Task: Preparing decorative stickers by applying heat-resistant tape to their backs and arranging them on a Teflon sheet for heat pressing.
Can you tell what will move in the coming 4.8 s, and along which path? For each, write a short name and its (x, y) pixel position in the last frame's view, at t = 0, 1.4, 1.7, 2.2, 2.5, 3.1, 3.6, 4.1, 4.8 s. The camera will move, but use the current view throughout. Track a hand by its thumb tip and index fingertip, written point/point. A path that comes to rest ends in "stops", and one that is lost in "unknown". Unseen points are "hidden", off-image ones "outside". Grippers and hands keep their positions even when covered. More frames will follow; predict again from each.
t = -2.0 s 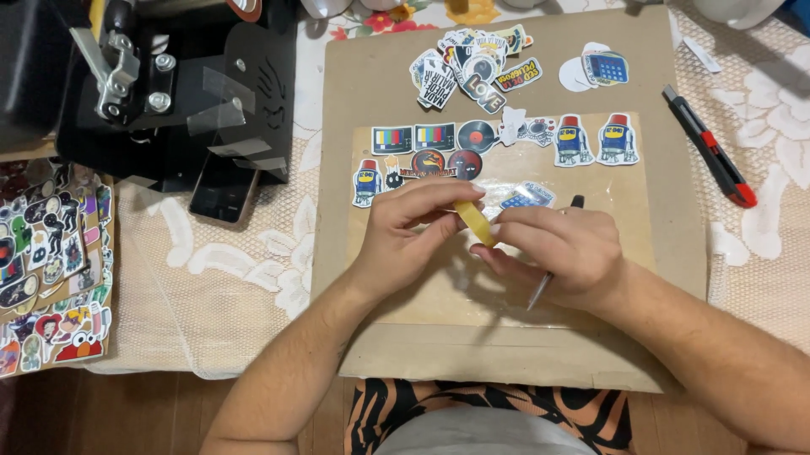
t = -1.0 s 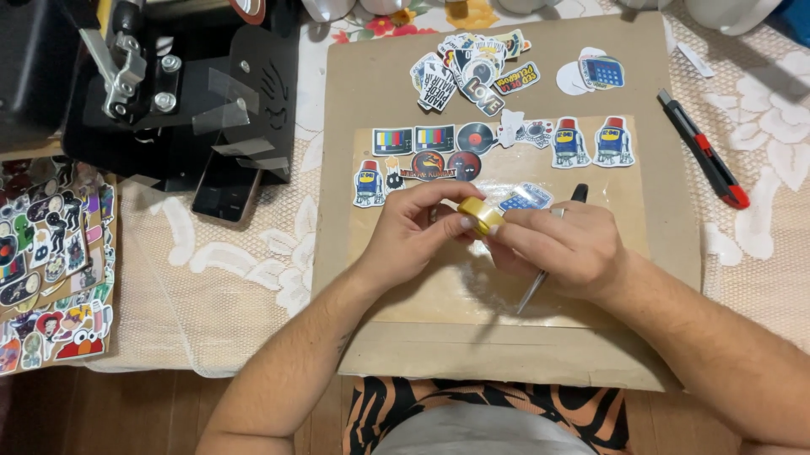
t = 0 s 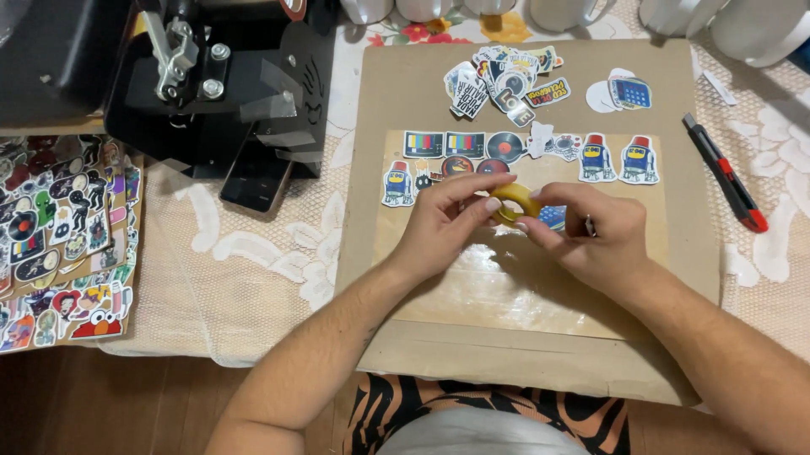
yellow tape roll: (513, 203) (519, 218) (522, 221) (524, 226) (524, 226) (522, 226) (509, 220) (537, 212) (526, 214)
black-handled scissors: (590, 226) (590, 256) (590, 257) (590, 260) (588, 259) (591, 255) (574, 249) (566, 255) (548, 255)
left hand: (496, 200)/(508, 175) (503, 215)/(515, 199) (503, 213)/(515, 197) (503, 216)/(517, 201) (506, 216)/(520, 201) (503, 216)/(517, 201) (502, 203)/(514, 188) (506, 212)/(514, 191) (499, 211)/(499, 202)
right hand: (523, 215)/(534, 197) (535, 230)/(538, 235) (534, 233)/(539, 239) (530, 242)/(539, 247) (530, 240)/(539, 245) (526, 242)/(536, 244) (509, 245)/(514, 231) (517, 228)/(534, 223) (510, 232)/(522, 228)

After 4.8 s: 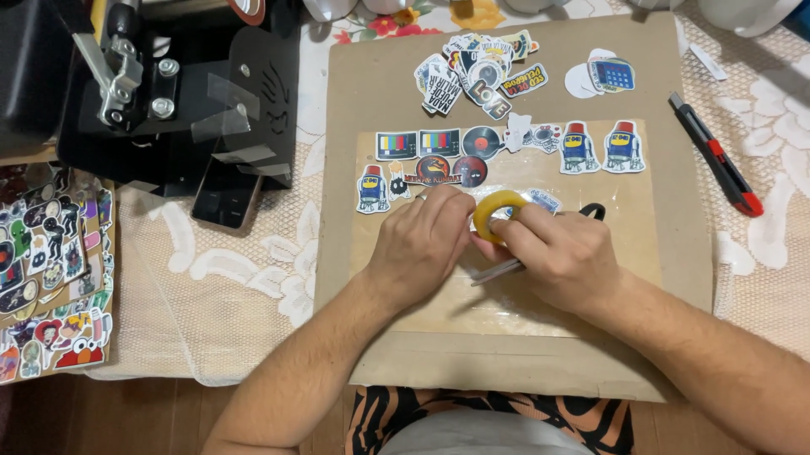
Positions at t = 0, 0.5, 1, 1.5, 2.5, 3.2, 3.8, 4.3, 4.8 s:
yellow tape roll: (500, 216) (503, 211) (498, 216) (484, 178) (511, 238) (517, 239) (521, 240) (521, 237) (517, 232)
black-handled scissors: (525, 258) (529, 254) (521, 257) (573, 198) (630, 282) (627, 286) (625, 282) (625, 279) (624, 267)
left hand: (471, 215)/(471, 205) (476, 214)/(482, 199) (461, 202)/(469, 211) (460, 181)/(459, 101) (503, 257)/(503, 231) (508, 255)/(512, 231) (508, 257)/(513, 229) (508, 253)/(512, 229) (504, 247)/(505, 223)
right hand: (485, 236)/(498, 231) (484, 228)/(502, 224) (480, 238)/(497, 231) (508, 186)/(494, 188) (518, 267)/(557, 241) (522, 269)/(557, 249) (525, 268)/(572, 249) (528, 251)/(559, 237) (519, 251)/(547, 233)

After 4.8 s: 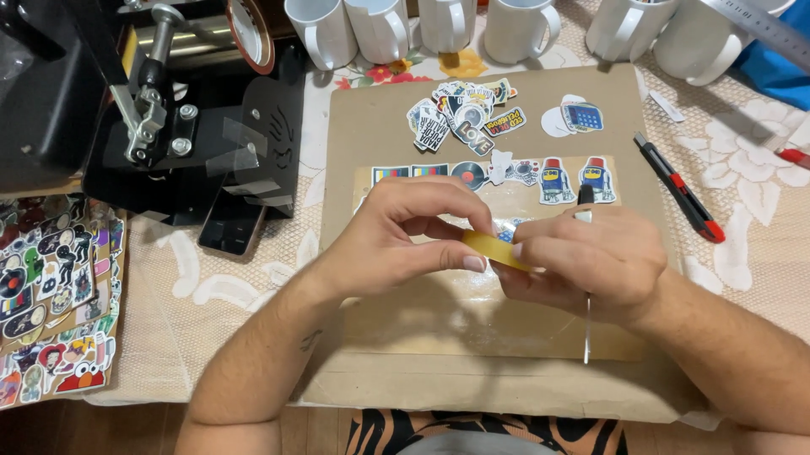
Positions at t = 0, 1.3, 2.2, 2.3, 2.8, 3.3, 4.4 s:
yellow tape roll: (495, 250) (519, 219) (515, 219) (513, 219) (513, 210) (515, 211) (465, 229)
black-handled scissors: (589, 281) (556, 279) (568, 274) (566, 273) (563, 260) (564, 261) (524, 226)
left hand: (483, 263)/(483, 242) (475, 220)/(477, 214) (478, 231)/(486, 212) (477, 228)/(482, 215) (460, 218)/(466, 225) (480, 222)/(488, 199) (447, 199)/(451, 202)
right hand: (499, 268)/(522, 251) (491, 240)/(518, 232) (480, 262)/(514, 234) (480, 263)/(513, 233) (482, 251)/(523, 226) (483, 255)/(520, 226) (459, 251)/(478, 242)

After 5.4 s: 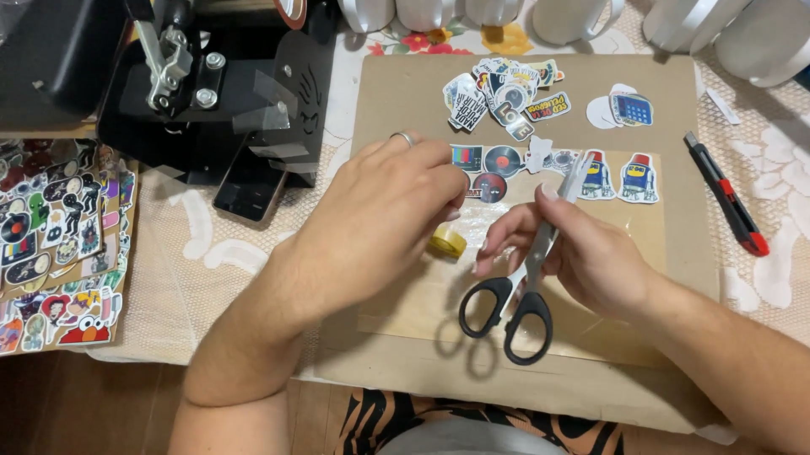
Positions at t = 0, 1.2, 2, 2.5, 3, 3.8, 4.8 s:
yellow tape roll: (445, 241) (473, 230) (470, 229) (472, 226) (473, 226) (484, 206) (487, 197)
black-handled scissors: (532, 265) (677, 214) (615, 220) (594, 218) (595, 216) (609, 199) (608, 198)
left hand: (438, 209)/(440, 211) (470, 187)/(479, 196) (454, 178)/(477, 185) (444, 198)/(482, 194) (477, 177)/(506, 160) (500, 181)/(525, 106) (507, 161)/(513, 56)
right hand: (542, 189)/(489, 248) (643, 272)/(570, 206) (626, 275)/(624, 214) (608, 274)/(605, 214) (609, 264)/(609, 207) (613, 245)/(623, 194) (612, 243)/(622, 194)

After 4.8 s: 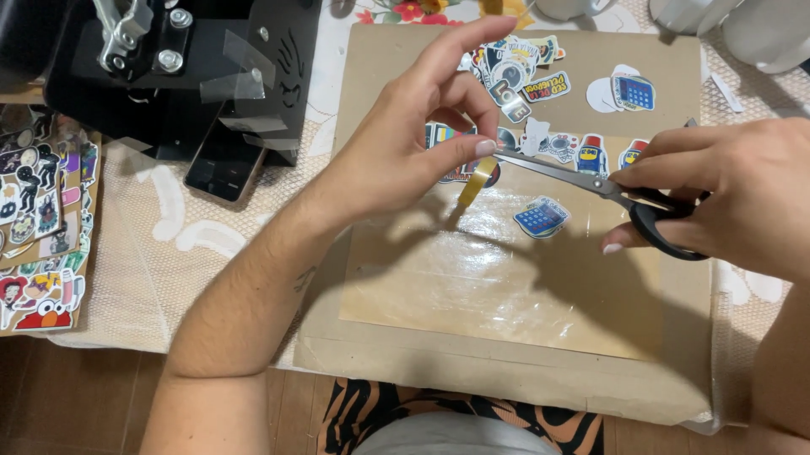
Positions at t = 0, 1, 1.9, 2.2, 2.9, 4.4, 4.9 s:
yellow tape roll: (476, 183) (474, 167) (470, 177) (476, 163) (474, 156) hidden (629, 21)
black-handled scissors: (604, 187) (607, 173) (605, 186) (606, 177) (610, 164) (675, 90) (693, 88)
left hand: (499, 144)/(510, 24) (492, 136)/(495, 8) (494, 134)/outside (484, 115)/outside (475, 127)/outside (486, 140)/outside (491, 190)/outside
right hand: (605, 235)/(619, 183) (600, 231)/(623, 173) (596, 235)/(612, 184) (600, 229)/(614, 182) (594, 226)/(620, 171) (681, 99)/(699, 75) (574, 168)/(571, 134)

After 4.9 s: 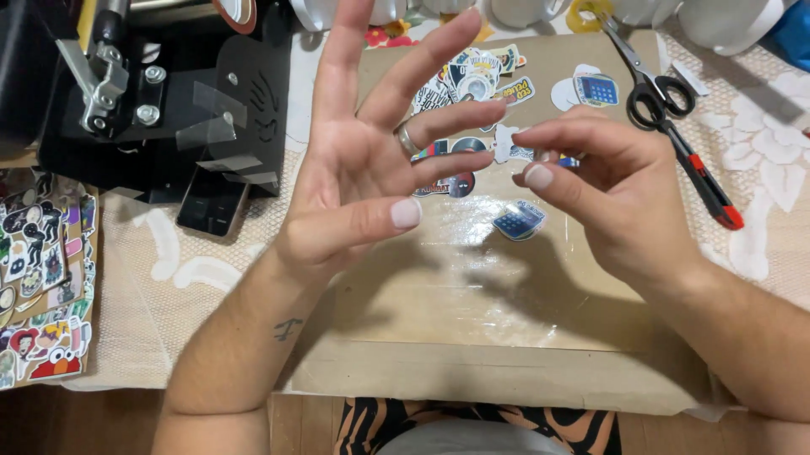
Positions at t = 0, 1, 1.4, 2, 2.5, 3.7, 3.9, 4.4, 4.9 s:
blue tablet sticker: (596, 90) (596, 90) (596, 90) (591, 96) (586, 100) (456, 231) (448, 234) (426, 225) (435, 235)
left hand: (412, 211)/outside (426, 204)/(303, 126) (422, 217)/(363, 156) (420, 215)/(359, 160) (417, 215)/(357, 162) (426, 235)/(359, 140) (422, 237)/(359, 144) (421, 228)/(339, 150) (431, 242)/(348, 169)
right hand: (526, 172)/(520, 141) (709, 71)/(731, 42) (561, 126)/(598, 54) (580, 98)/(598, 40) (574, 101)/(581, 49) (497, 294)/(498, 282) (498, 289)/(494, 280) (467, 244)/(477, 242) (458, 240)/(471, 238)

